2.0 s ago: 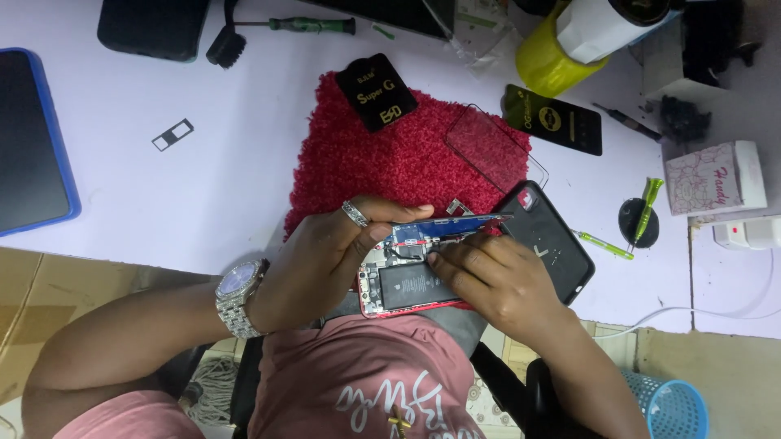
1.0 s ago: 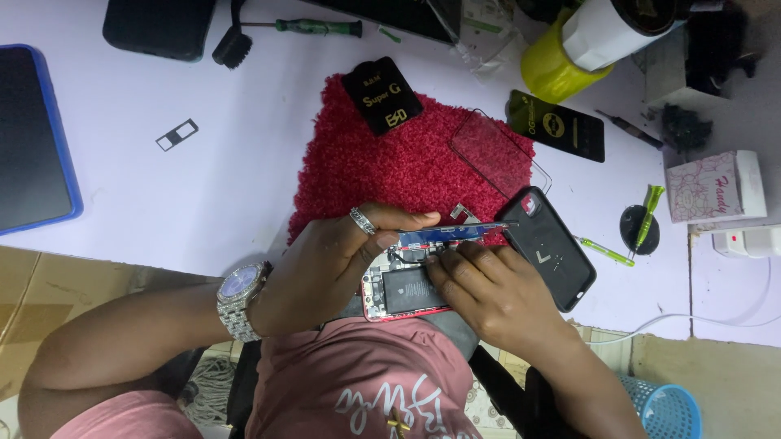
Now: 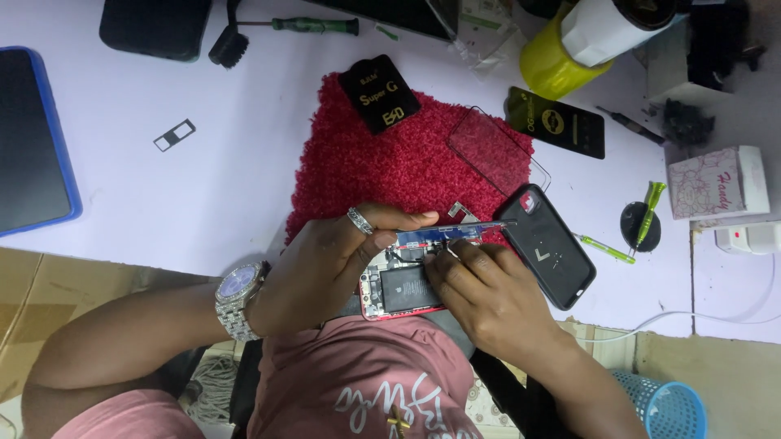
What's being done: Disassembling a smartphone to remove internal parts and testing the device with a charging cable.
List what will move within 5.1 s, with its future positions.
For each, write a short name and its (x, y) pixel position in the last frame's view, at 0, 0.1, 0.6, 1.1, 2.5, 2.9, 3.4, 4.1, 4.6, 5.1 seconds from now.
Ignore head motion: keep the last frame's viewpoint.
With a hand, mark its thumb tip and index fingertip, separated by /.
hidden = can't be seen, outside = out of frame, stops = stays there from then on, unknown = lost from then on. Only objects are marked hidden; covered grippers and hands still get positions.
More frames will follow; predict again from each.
red smartphone with loose screen: (422, 270) (423, 269) (424, 269) (424, 269) (421, 268) (420, 268) (425, 269) (423, 276) (445, 283) (430, 267)
left hand: (392, 231)/(429, 221) (390, 230)/(426, 218) (390, 228)/(425, 218) (389, 231)/(426, 218) (388, 232)/(423, 216) (388, 232)/(425, 217) (390, 229)/(425, 216) (399, 257)/(424, 228) (406, 278)/(437, 256) (396, 282)/(421, 257)
right hand: (443, 281)/(430, 262) (448, 280)/(430, 262) (448, 274)/(434, 260) (444, 275)/(431, 262) (444, 276)/(428, 258) (448, 281)/(428, 263) (450, 283)/(431, 262) (452, 283)/(433, 260) (462, 272)/(474, 278) (424, 299)/(425, 273)

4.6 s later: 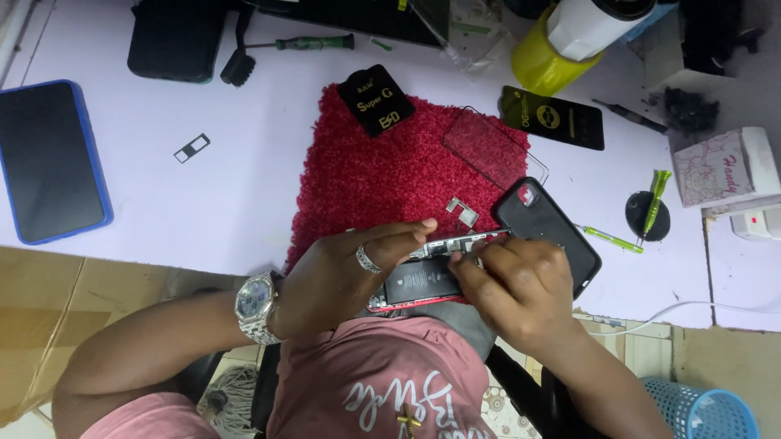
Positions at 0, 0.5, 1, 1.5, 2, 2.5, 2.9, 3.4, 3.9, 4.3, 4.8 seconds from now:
red smartphone with loose screen: (437, 266) (424, 253) (425, 253) (425, 255) (424, 255) (427, 256) (426, 259) (429, 257) (425, 256) (429, 258) (435, 275)
left hand: (401, 264)/(425, 238) (393, 269)/(415, 244) (376, 263)/(413, 240) (376, 264)/(414, 243) (378, 264)/(414, 241) (381, 265)/(417, 244) (382, 266)/(419, 246) (374, 264)/(419, 247) (403, 285)/(418, 250) (389, 271)/(419, 244) (411, 304)/(432, 250)
right hand: (454, 256)/(464, 260) (421, 285)/(420, 260) (416, 284)/(418, 264) (413, 283)/(416, 266) (415, 289)/(420, 271) (421, 281)/(421, 278) (439, 277)/(439, 277) (422, 283)/(417, 266) (423, 285)/(419, 269) (419, 287)/(418, 268) (454, 337)/(442, 306)

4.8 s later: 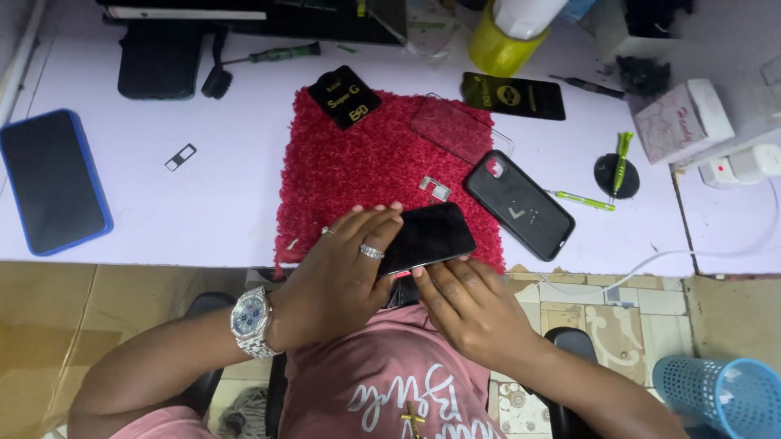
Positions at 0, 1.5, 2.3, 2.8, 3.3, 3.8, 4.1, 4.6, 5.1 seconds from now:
red smartphone with loose screen: (409, 243) (399, 245) (400, 249) (406, 256) (404, 262) (403, 278) stops
white charging cable: (674, 252) (655, 245) (651, 254) (550, 193) outside (666, 177) (618, 186) (619, 187) (614, 184)
left hand: (390, 273)/(403, 220) (407, 280)/(390, 194) (406, 278)/(388, 225) (412, 285)/(398, 227) (412, 290)/(383, 241) (409, 308)/(365, 252) (407, 307)/(368, 253) (408, 310)/(370, 253) (410, 307)/(374, 253)
right hand: (431, 298)/(417, 270) (499, 296)/(492, 299) (605, 366)/(643, 385) (698, 438)/outside (632, 375)/(634, 370) (512, 285)/(525, 280) (493, 285)/(511, 281) (498, 282)/(518, 280) (499, 282)/(518, 281)

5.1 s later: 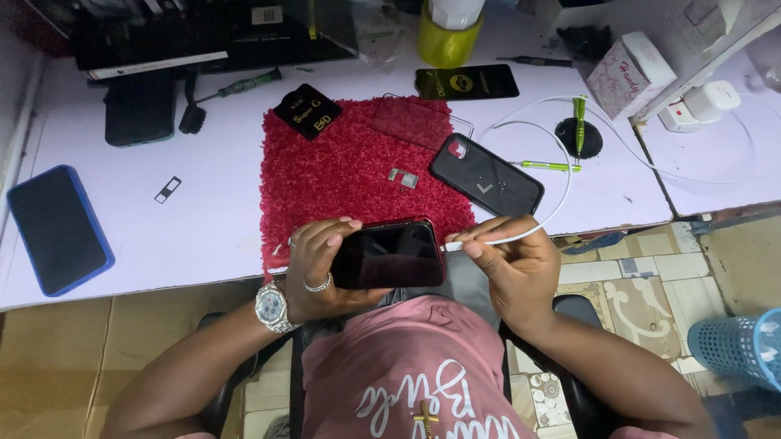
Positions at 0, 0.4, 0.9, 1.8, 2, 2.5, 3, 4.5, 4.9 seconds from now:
red smartphone with loose screen: (378, 255) (379, 254) (378, 255) (375, 255) (380, 248) (384, 245) (386, 243) (393, 247) (391, 248)
white charging cable: (549, 132) (551, 133) (549, 136) (549, 143) (540, 127) (534, 117) (534, 116) (528, 118) (529, 120)
left hand: (392, 284)/(343, 235) (391, 283)/(345, 237) (391, 284)/(344, 237) (391, 279)/(347, 232) (395, 280)/(346, 220) (396, 275)/(353, 213) (395, 279)/(356, 198) (293, 213)/(291, 175) (296, 213)/(293, 175)
right hand: (466, 244)/(484, 240) (462, 245)/(480, 242) (458, 248)/(477, 243) (447, 249)/(464, 247) (458, 243)/(453, 219) (448, 237)/(414, 218) (452, 237)/(424, 217) (462, 244)/(438, 220) (460, 245)/(436, 220)

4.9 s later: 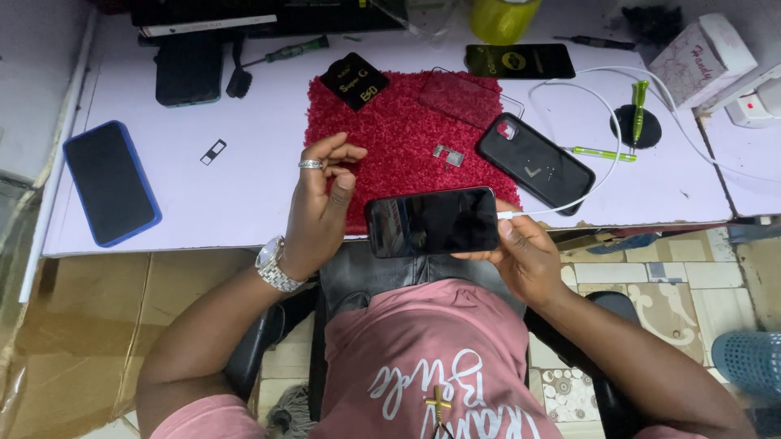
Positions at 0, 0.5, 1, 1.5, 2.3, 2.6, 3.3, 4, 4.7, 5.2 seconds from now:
red smartphone with loose screen: (432, 222) (435, 221) (435, 221) (434, 221) (432, 224) (434, 226) (434, 227) (442, 222) (445, 236) (439, 227)
left hand: (347, 174)/(343, 138) (403, 233)/(402, 181) (402, 261)/(422, 200) (398, 258)/(397, 178) (392, 226)/(386, 169) (388, 213)/(388, 167) (389, 214)/(388, 168) (411, 257)/(409, 182) (419, 261)/(405, 201) (410, 261)/(405, 195)
right hand: (505, 223)/(481, 196) (503, 224)/(479, 196) (504, 224)/(479, 196) (504, 223)/(480, 196) (501, 222)/(477, 200) (504, 222)/(479, 199) (504, 224)/(480, 202) (496, 246)/(488, 215) (497, 252)/(493, 220) (495, 243)/(486, 207)

